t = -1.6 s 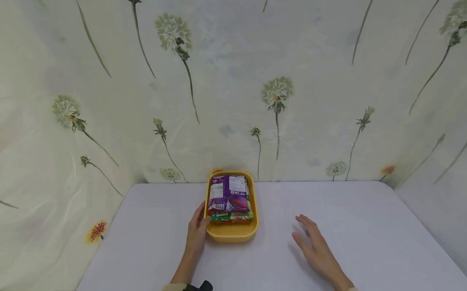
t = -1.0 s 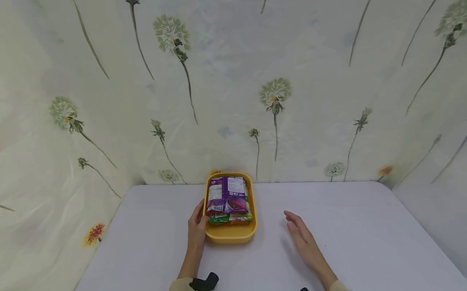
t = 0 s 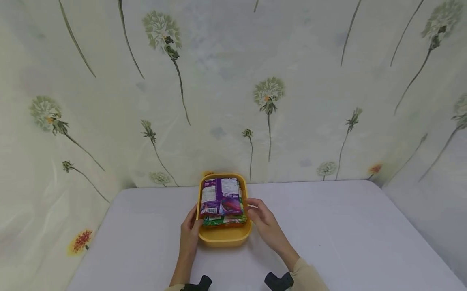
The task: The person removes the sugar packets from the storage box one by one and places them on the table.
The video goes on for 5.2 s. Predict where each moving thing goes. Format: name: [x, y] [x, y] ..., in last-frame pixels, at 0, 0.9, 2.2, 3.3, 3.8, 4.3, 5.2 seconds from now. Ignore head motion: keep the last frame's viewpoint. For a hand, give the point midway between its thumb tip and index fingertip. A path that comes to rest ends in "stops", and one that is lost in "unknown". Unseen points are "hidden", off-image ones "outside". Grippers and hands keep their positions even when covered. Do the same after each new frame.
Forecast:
right hand: [255, 203] [245, 199] [238, 197] [237, 192] [236, 191] [236, 189] [242, 189]

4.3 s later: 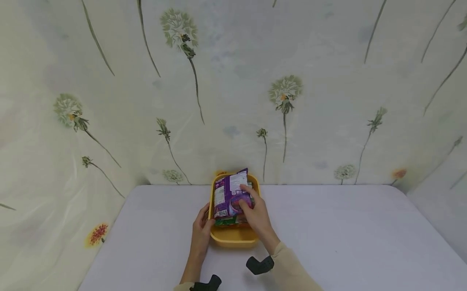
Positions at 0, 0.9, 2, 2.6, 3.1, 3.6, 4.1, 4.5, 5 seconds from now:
purple sugar packet: [231, 194] [236, 195] [247, 194] [255, 196] [257, 197] [260, 196] [265, 194] [269, 193] [274, 192]
right hand: [249, 190] [255, 190] [268, 189] [275, 191] [279, 191] [281, 191] [286, 189] [291, 189] [297, 189]

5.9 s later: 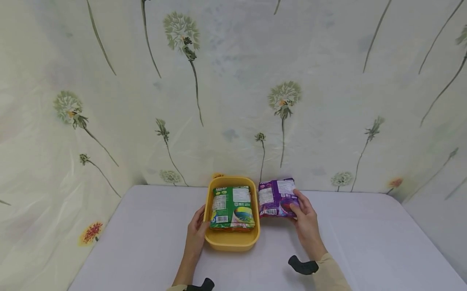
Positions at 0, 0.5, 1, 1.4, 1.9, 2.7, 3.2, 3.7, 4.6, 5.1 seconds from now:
purple sugar packet: [278, 198] [277, 202] [276, 204] [277, 207] stops
right hand: [299, 194] [296, 198] [295, 202] [296, 206] [295, 206] [298, 203] [292, 199] [282, 199] [271, 199] [265, 199]

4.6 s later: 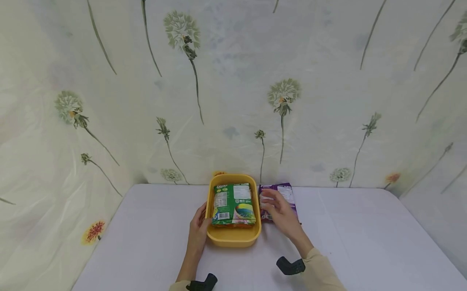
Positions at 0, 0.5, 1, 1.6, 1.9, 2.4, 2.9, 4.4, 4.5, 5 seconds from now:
right hand: [271, 196] [266, 196] [261, 197] [257, 197] [254, 194] [248, 196] stops

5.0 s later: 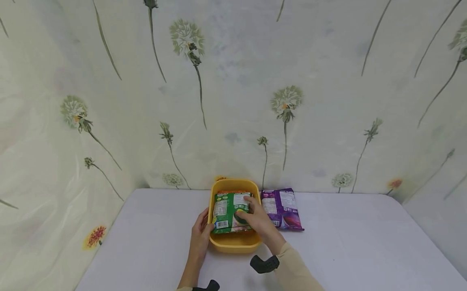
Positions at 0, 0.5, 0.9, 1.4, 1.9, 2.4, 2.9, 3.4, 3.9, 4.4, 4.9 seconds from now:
green sugar packet: [233, 213] [232, 211] [231, 212] [233, 213] [234, 213] [241, 212] [249, 210] [258, 207] [263, 205] [273, 202] [277, 202]
right hand: [249, 202] [248, 201] [246, 204] [250, 204] [254, 202] [262, 200] [271, 198] [279, 196] [285, 195] [294, 193] [299, 192]

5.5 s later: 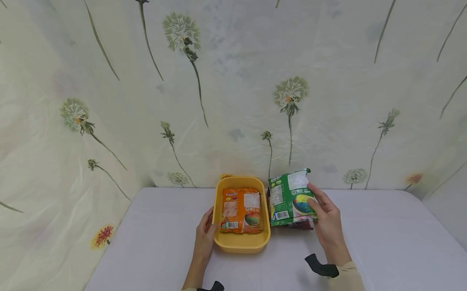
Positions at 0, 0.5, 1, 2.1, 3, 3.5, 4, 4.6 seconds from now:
green sugar packet: [291, 198] [297, 198] [306, 199] [318, 202] [327, 206] stops
right hand: [315, 189] [321, 190] [328, 191] [339, 194] [350, 196] [353, 203] [352, 206] [350, 209]

